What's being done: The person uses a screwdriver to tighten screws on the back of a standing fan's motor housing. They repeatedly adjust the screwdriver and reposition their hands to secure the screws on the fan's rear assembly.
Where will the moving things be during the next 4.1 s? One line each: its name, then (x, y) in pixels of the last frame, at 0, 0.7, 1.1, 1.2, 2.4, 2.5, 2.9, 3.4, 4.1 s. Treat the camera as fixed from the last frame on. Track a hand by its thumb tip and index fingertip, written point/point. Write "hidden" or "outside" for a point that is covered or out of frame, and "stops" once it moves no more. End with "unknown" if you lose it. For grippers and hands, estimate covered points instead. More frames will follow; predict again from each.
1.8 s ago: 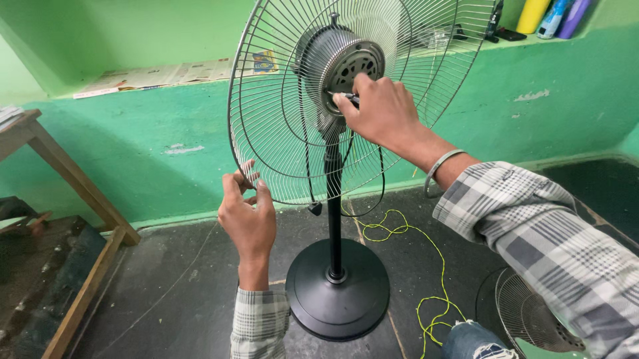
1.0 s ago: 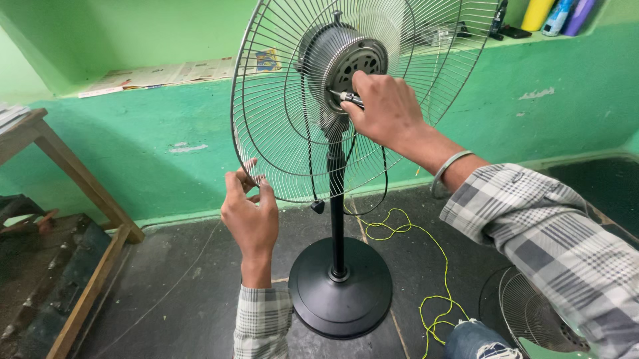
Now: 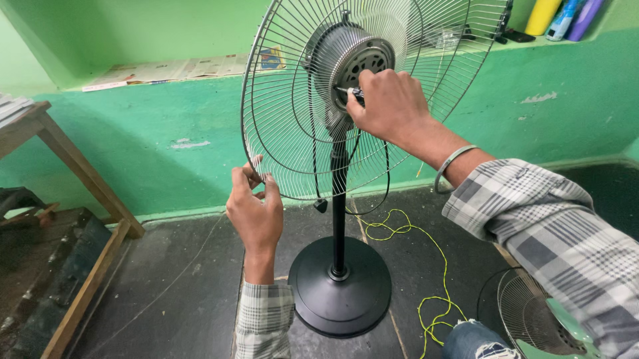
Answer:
right hand: (352, 97)/(374, 98) (348, 94)/(371, 99) (353, 103)/(366, 90) (353, 104)/(366, 88) (351, 93)/(366, 108) (353, 95)/(366, 112) (350, 102)/(363, 98) (353, 104)/(364, 100) (355, 105)/(358, 96)

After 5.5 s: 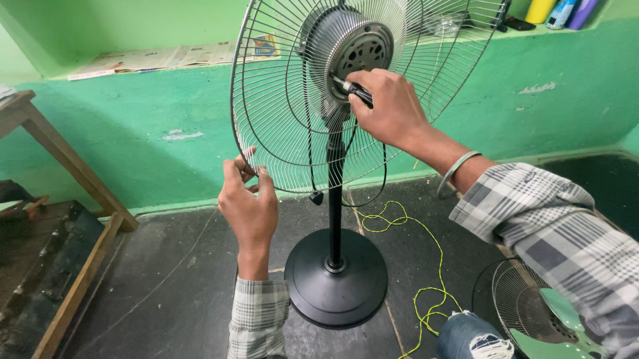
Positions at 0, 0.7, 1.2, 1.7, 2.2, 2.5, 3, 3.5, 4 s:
right hand: (352, 97)/(351, 79) (349, 96)/(351, 79) (348, 99)/(363, 84) (349, 89)/(356, 84) (350, 87)/(372, 95) (348, 88)/(370, 91) (353, 100)/(368, 87) (353, 97)/(369, 85) (351, 89)/(360, 85)

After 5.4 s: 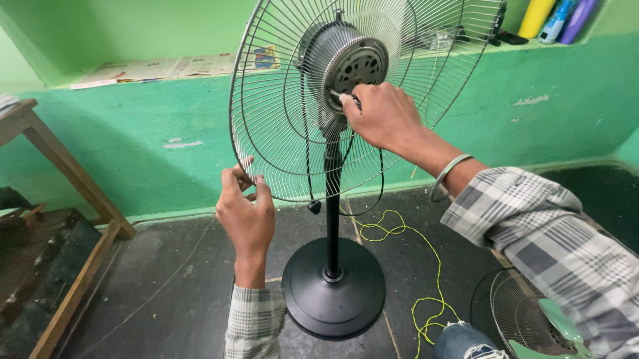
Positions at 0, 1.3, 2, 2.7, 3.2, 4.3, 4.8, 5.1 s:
left hand: (259, 178)/(251, 167) (260, 176)/(251, 166) (259, 175)/(236, 161) (270, 173)/(218, 135) stops
right hand: (343, 98)/(359, 109) (345, 102)/(364, 94) (346, 95)/(364, 101) (343, 102)/(359, 94) (346, 100)/(363, 103) (349, 103)/(351, 96) stops

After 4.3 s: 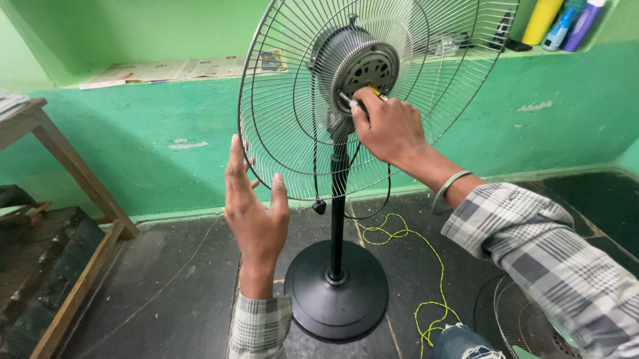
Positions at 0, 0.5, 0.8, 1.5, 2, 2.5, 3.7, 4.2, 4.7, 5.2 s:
right hand: (355, 108)/(357, 100) (353, 106)/(357, 98) (355, 104)/(359, 100) (355, 103)/(362, 100) (351, 106)/(367, 116) (353, 113)/(359, 101) stops

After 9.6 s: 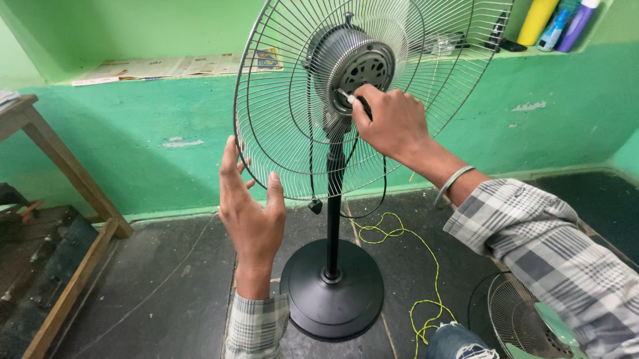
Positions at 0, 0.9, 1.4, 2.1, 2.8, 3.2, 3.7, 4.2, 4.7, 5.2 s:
right hand: (354, 103)/(358, 98) (351, 109)/(356, 97) (350, 108)/(361, 100) (352, 111)/(360, 96) (351, 103)/(368, 112) (351, 112)/(368, 100) (352, 104)/(366, 100) (352, 106)/(360, 101) (354, 106)/(367, 106) (356, 106)/(363, 108)

